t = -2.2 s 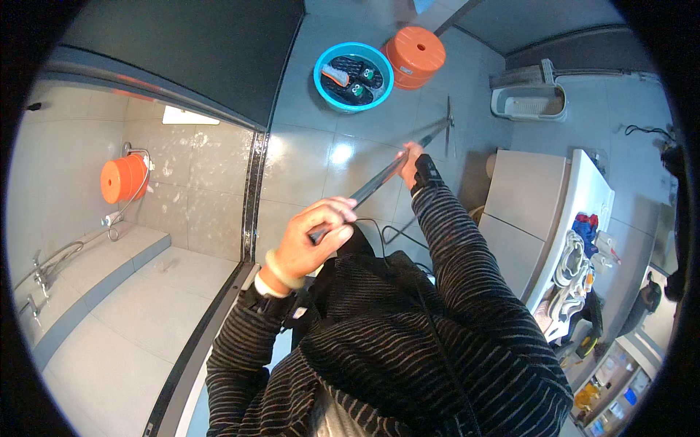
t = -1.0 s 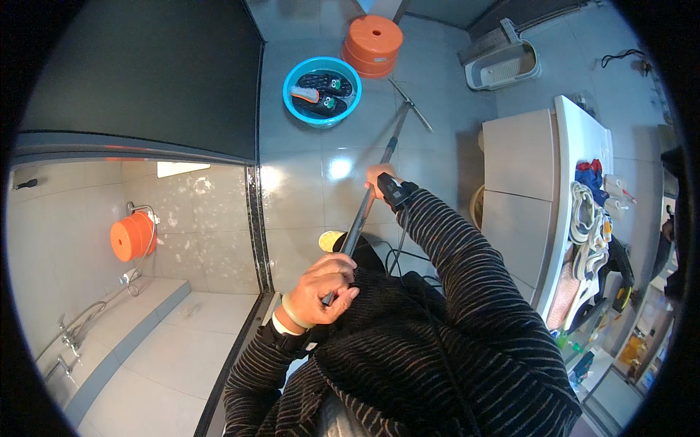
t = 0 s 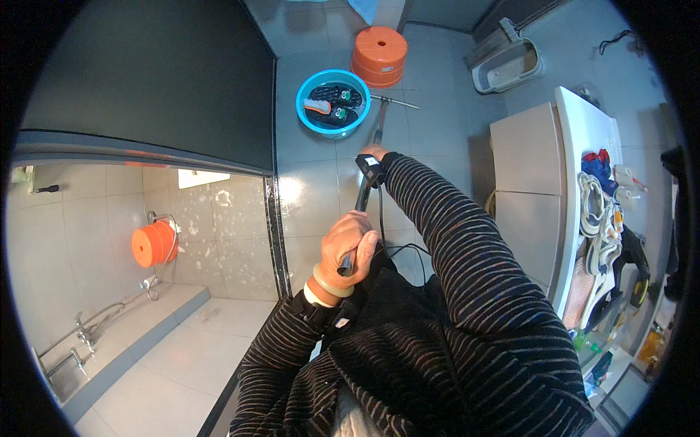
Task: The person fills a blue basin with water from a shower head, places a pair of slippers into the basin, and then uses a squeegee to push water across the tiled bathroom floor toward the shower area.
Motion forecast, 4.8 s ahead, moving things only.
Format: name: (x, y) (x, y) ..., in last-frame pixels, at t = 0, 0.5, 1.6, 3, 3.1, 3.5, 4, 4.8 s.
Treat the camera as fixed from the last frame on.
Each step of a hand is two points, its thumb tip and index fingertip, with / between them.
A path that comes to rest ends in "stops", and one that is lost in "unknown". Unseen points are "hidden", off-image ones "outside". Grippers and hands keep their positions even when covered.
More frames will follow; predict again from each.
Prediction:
long-handled floor squeegee: (377, 140) (367, 204) (383, 210) (331, 258) (321, 265) (233, 294) (241, 318) (374, 277)
left hand: (373, 232)/(367, 243) (335, 323)/(329, 330) (318, 345)/(309, 350) (250, 318)/(275, 331) (233, 327)/(260, 339) (158, 367)/(183, 379) (222, 431)/(230, 432) (316, 314)/(322, 329)
right hand: (360, 179)/(363, 168) (344, 213)/(345, 215) (353, 232)/(355, 232) (347, 235)/(349, 236) (343, 231)/(339, 234) (260, 258)/(260, 258) (251, 276)/(254, 275) (386, 252)/(389, 254)

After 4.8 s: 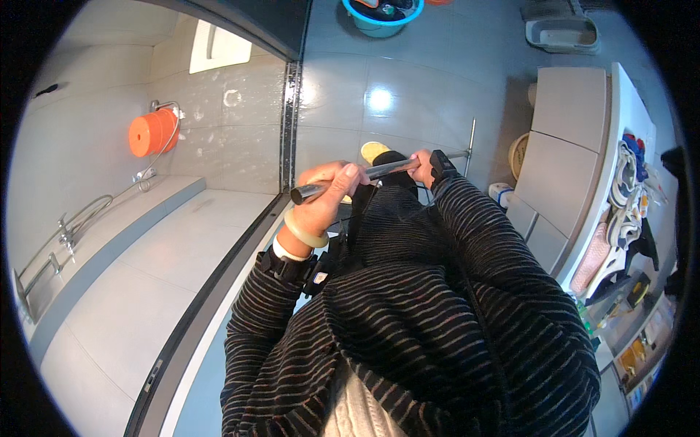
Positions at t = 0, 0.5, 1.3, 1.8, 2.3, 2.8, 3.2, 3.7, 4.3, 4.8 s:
long-handled floor squeegee: (405, 165) (270, 166) (243, 207) (233, 235) (195, 249) (196, 193) (188, 190) (188, 179) (173, 161) (143, 103)
left hand: (351, 170)/(351, 195) (170, 258)/(190, 277) (182, 320)/(197, 325) (193, 363)/(204, 368) (190, 290)/(170, 281) (212, 172)/(222, 161) (207, 146)/(209, 143) (197, 133)/(199, 130) (188, 120)/(188, 109) (156, 58)/(155, 54)
right hand: (412, 152)/(415, 155) (292, 136)/(295, 140) (267, 169)/(271, 167) (252, 177)/(256, 179) (194, 234)/(201, 237) (194, 196)/(198, 194) (179, 150)/(186, 150) (145, 108)/(147, 106) (111, 99)/(117, 99) (71, 54)/(77, 55)

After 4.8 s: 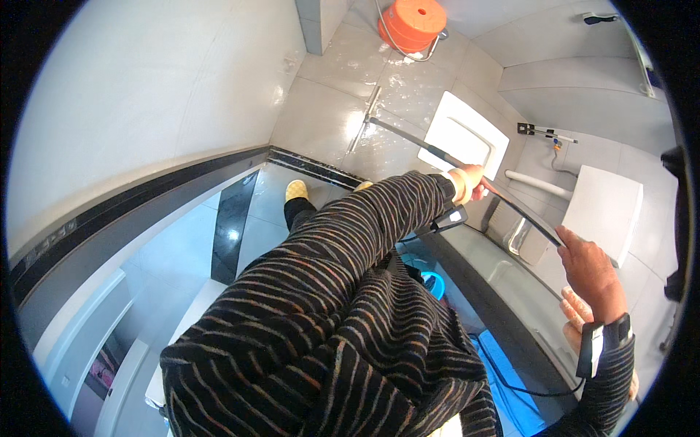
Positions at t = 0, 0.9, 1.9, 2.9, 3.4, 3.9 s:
long-handled floor squeegee: (448, 160) (416, 85) (503, 141) (498, 151) (418, 135) (427, 145)
left hand: (481, 173)/(484, 182) (439, 96)/(440, 100) (518, 155)/(520, 163) (516, 163)/(518, 168) (438, 137)/(444, 146) (456, 152)/(462, 155)
right hand: (566, 251)/(563, 232) (532, 166)/(529, 150) (605, 220)/(602, 212) (611, 227)/(608, 214) (565, 207)/(557, 186) (581, 214)/(563, 189)

